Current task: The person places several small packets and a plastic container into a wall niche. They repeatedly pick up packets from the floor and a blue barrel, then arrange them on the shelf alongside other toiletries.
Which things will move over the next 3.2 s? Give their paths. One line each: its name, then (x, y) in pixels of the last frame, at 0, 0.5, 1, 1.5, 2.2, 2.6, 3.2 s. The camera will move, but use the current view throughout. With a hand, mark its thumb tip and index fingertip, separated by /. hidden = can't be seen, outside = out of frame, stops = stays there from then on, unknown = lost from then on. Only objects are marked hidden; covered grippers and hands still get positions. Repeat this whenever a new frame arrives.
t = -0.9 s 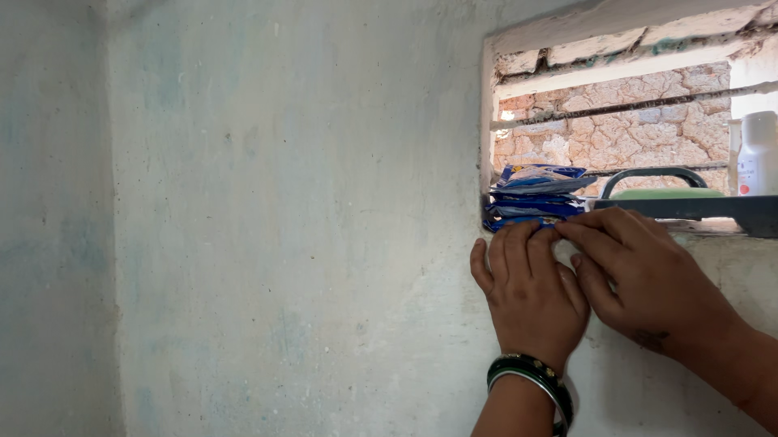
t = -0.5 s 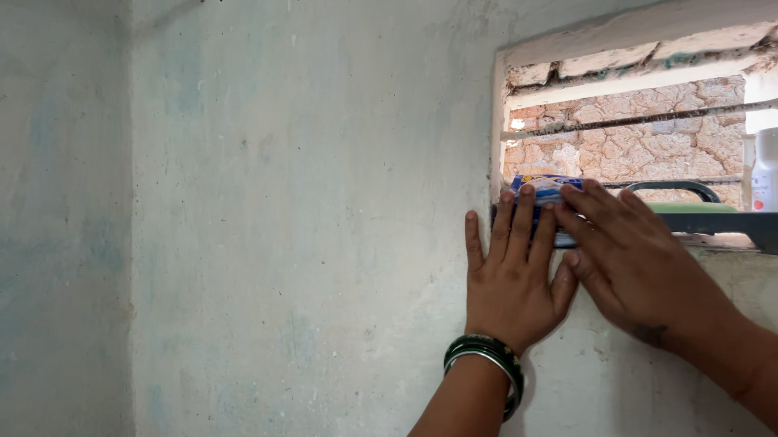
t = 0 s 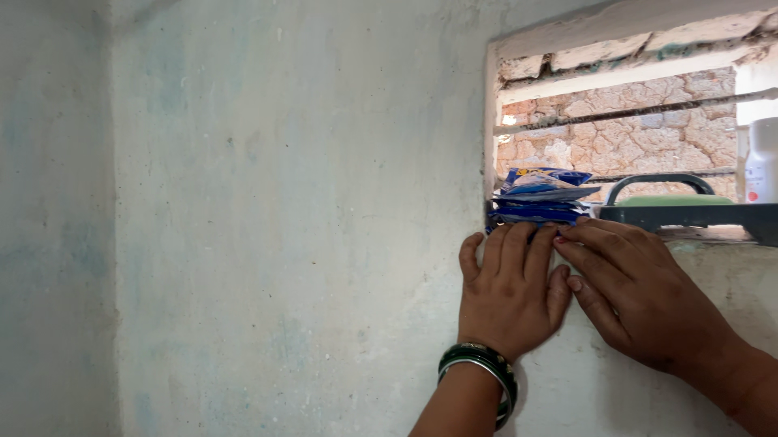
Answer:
stack of blue packets: (541, 203) (515, 217) stops
left hand: (561, 270)/(548, 229) (643, 245)/(637, 184) (765, 238)/(766, 163) outside/(764, 157) outside (752, 280)/outside outside
right hand: (573, 287)/(561, 243) (649, 248)/(664, 179) (772, 252)/outside outside outside (739, 241)/(755, 234) (751, 318)/(702, 300)

